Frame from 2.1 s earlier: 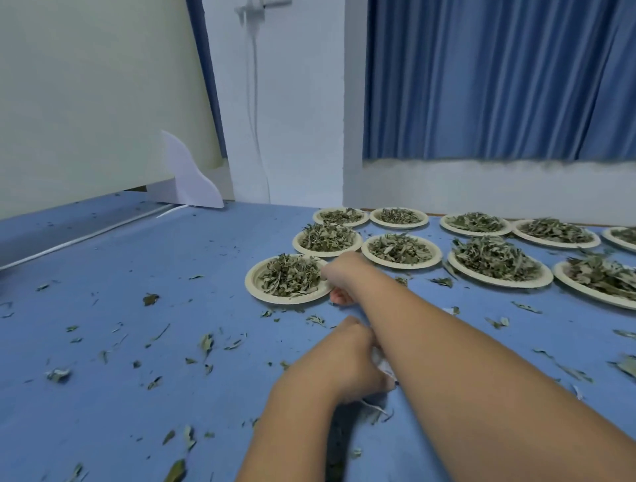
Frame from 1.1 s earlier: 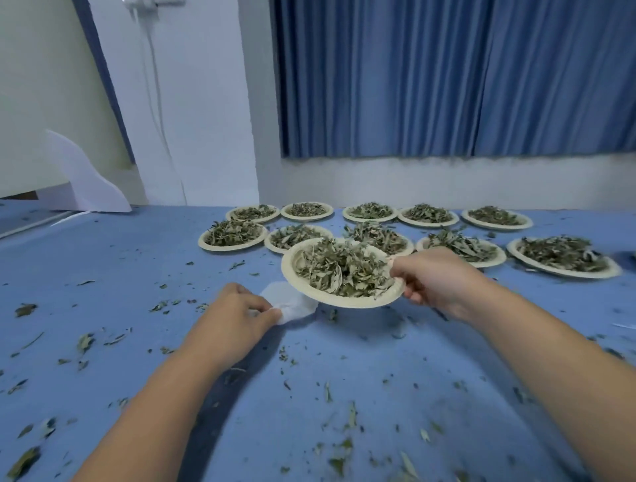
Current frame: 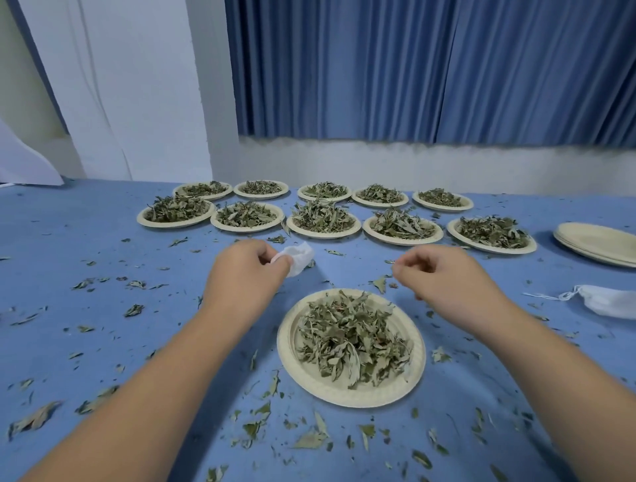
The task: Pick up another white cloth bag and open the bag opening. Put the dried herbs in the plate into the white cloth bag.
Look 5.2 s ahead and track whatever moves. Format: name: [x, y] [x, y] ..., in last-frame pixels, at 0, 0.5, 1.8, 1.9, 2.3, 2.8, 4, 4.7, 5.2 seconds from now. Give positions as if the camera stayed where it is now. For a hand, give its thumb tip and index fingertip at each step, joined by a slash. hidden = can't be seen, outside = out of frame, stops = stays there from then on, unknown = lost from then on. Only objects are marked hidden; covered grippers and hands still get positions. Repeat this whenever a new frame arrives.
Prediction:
paper plate of dried herbs: [351, 348] [355, 355] [353, 363] stops
white cloth drawstring bag: [294, 259] [294, 260] [295, 270] [298, 268] [301, 269] [295, 268] [298, 276] stops
small clump of dried herbs: hidden hidden hidden hidden hidden hidden [317, 343] [312, 344] [307, 354]
left hand: [284, 257]/[280, 272] [289, 261]/[282, 269] [266, 255]/[265, 253] [271, 259]/[274, 254] [281, 257]/[288, 263] [274, 254]/[282, 259] [280, 259]/[286, 265] stops
right hand: [394, 264]/[392, 272] [353, 265]/[351, 285] [310, 284]/[308, 275] [313, 282]/[313, 272] [319, 259]/[329, 270] [337, 274]/[338, 280] [291, 357]/[319, 343] [289, 354]/[311, 338] [301, 344]/[313, 353]

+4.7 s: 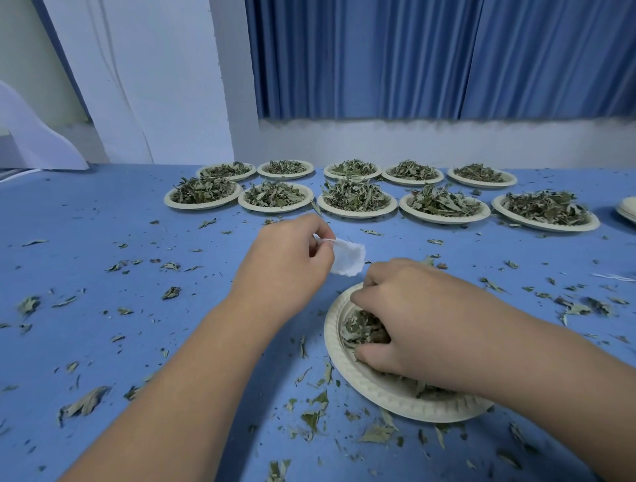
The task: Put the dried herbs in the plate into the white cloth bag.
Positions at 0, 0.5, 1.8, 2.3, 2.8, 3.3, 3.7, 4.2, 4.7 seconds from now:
white cloth drawstring bag: [346, 257] [347, 260] [278, 275] [276, 282] [370, 294] stops
small clump of dried herbs: [367, 328] [362, 338] [390, 277] [383, 281] [396, 295] [392, 294] [393, 293] [398, 288] [399, 283]
left hand: [322, 239]/[332, 243] [324, 242]/[334, 245] [371, 253]/[381, 263] [373, 255]/[383, 265] [378, 256]/[385, 268] [377, 262]/[382, 274] [375, 266]/[381, 274] [375, 264]/[380, 275] [384, 264]/[388, 277]
right hand: [345, 339]/[365, 322] [356, 328]/[369, 338] [368, 276]/[373, 272] [373, 274]/[378, 287] [376, 274]/[387, 266] [385, 276]/[383, 275] [374, 340]/[381, 265] [387, 299]/[387, 278] [392, 281]/[389, 282]

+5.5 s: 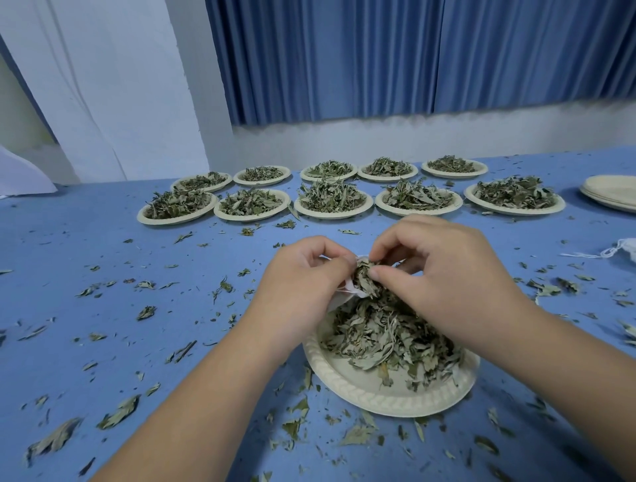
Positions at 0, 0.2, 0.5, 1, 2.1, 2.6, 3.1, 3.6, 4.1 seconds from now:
white cloth drawstring bag: [344, 293] [344, 294] [347, 295] [353, 290] [342, 278] [341, 279] [345, 285] [350, 285] [355, 283]
small clump of dried herbs: [366, 278] [366, 283] [370, 284] [365, 275] [359, 259] [358, 259] [363, 266] [362, 267] [367, 260]
left hand: [353, 259]/[357, 270] [354, 260]/[360, 269] [358, 261]/[364, 269] [355, 258]/[361, 265] [336, 245]/[343, 252] [335, 244]/[338, 248] [347, 247]/[352, 255] [352, 252]/[359, 259] [359, 246]/[366, 253]
right hand: [367, 270]/[369, 265] [368, 275]/[364, 275] [376, 277]/[367, 276] [365, 270]/[357, 263] [370, 271]/[368, 240] [374, 280]/[378, 256] [362, 282]/[359, 264] [362, 258]/[358, 275] [361, 260]/[372, 284]

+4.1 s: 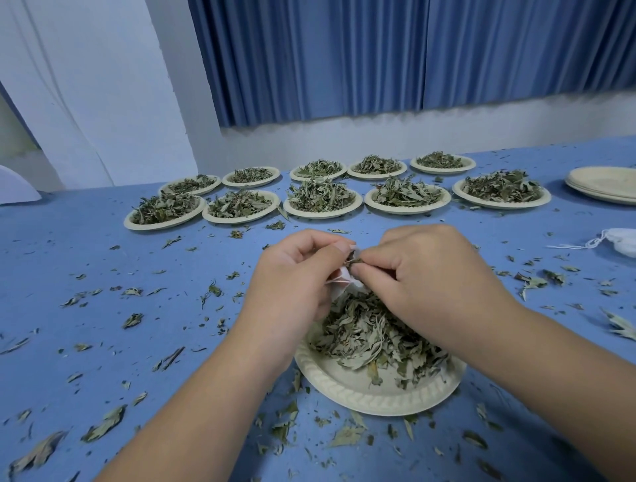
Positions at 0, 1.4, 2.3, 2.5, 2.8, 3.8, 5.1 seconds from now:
white cloth drawstring bag: [342, 283] [345, 271] [328, 252] [333, 256] [329, 258] [333, 251] [324, 254]
small clump of dried herbs: [353, 259] [352, 255] [331, 245] [334, 250] [329, 246] hidden hidden
left hand: [345, 245]/[352, 252] [345, 243]/[358, 248] [310, 230]/[321, 234] [311, 233]/[320, 238] [311, 233]/[321, 238] [313, 224]/[324, 227] [302, 220]/[311, 228]
right hand: [346, 260]/[359, 283] [340, 265]/[345, 255] [333, 237]/[329, 237] [356, 224]/[338, 213] [345, 235]/[311, 233] [316, 231]/[309, 247] [339, 235]/[355, 254]

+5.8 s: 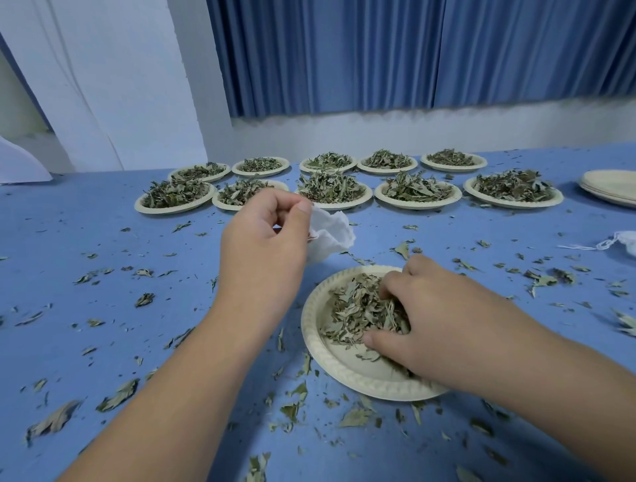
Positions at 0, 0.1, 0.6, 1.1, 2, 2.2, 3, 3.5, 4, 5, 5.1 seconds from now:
white cloth drawstring bag: [329, 235] [329, 235] [330, 238] [329, 237] [339, 255] [345, 263] [356, 278] [358, 282] [353, 278] [339, 269] [339, 269]
large clump of dried herbs: [396, 318] [396, 317] [406, 318] [413, 306] [389, 288] [390, 287] [383, 279] [382, 278] [375, 281] [368, 257] [365, 259]
left hand: [304, 198]/[314, 206] [305, 198]/[316, 208] [307, 203]/[318, 211] [308, 203]/[318, 213] [324, 224]/[333, 235] [332, 233]/[343, 243] [360, 245]/[370, 255] [361, 249]/[373, 258] [359, 243]/[365, 254] [340, 233]/[347, 241] [336, 232]/[345, 239]
right hand: [350, 328]/[373, 293] [352, 327]/[370, 296] [367, 309]/[376, 304] [387, 277]/[388, 276] [383, 266]/[377, 267] [379, 269]/[372, 264] [359, 278]/[364, 271] [364, 269]/[374, 262] [368, 269]/[374, 260] [360, 271]/[360, 228] [351, 289]/[360, 220]

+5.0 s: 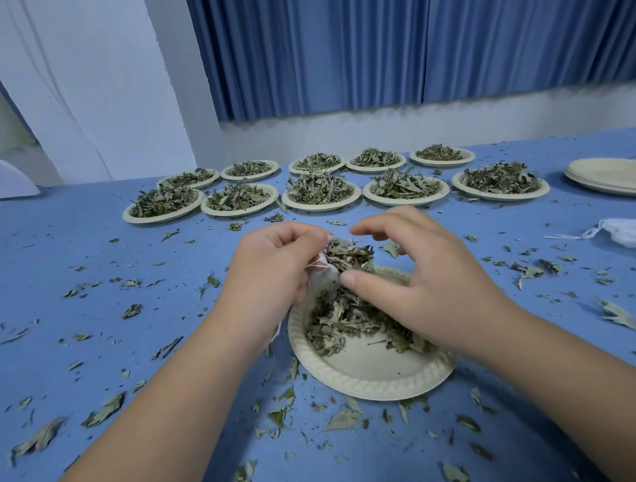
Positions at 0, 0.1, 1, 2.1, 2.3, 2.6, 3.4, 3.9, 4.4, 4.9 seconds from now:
white cloth drawstring bag: [323, 271] [323, 271] [339, 276] [334, 277] [341, 275] [338, 273] [340, 272] [341, 263] [345, 272] [339, 252]
large clump of dried herbs: [349, 258] [349, 260] [368, 266] [356, 262] [357, 257] [356, 258] [348, 257] [345, 239] [343, 236] [340, 233]
left hand: [322, 235]/[330, 243] [319, 234]/[327, 241] [343, 239]/[352, 248] [332, 239]/[341, 245] [338, 240]/[349, 246] [337, 234]/[344, 242] [336, 232]/[348, 237] [331, 227]/[342, 233] [341, 232]/[351, 238] [325, 222]/[338, 226]
right hand: [341, 273]/[341, 230] [333, 292]/[341, 221] [353, 263]/[343, 258] [349, 276]/[334, 243] [350, 268]/[348, 250] [346, 270]/[332, 249] [345, 267]/[331, 248] [338, 251]/[345, 224] [344, 255]/[336, 258] [330, 258]/[322, 251]

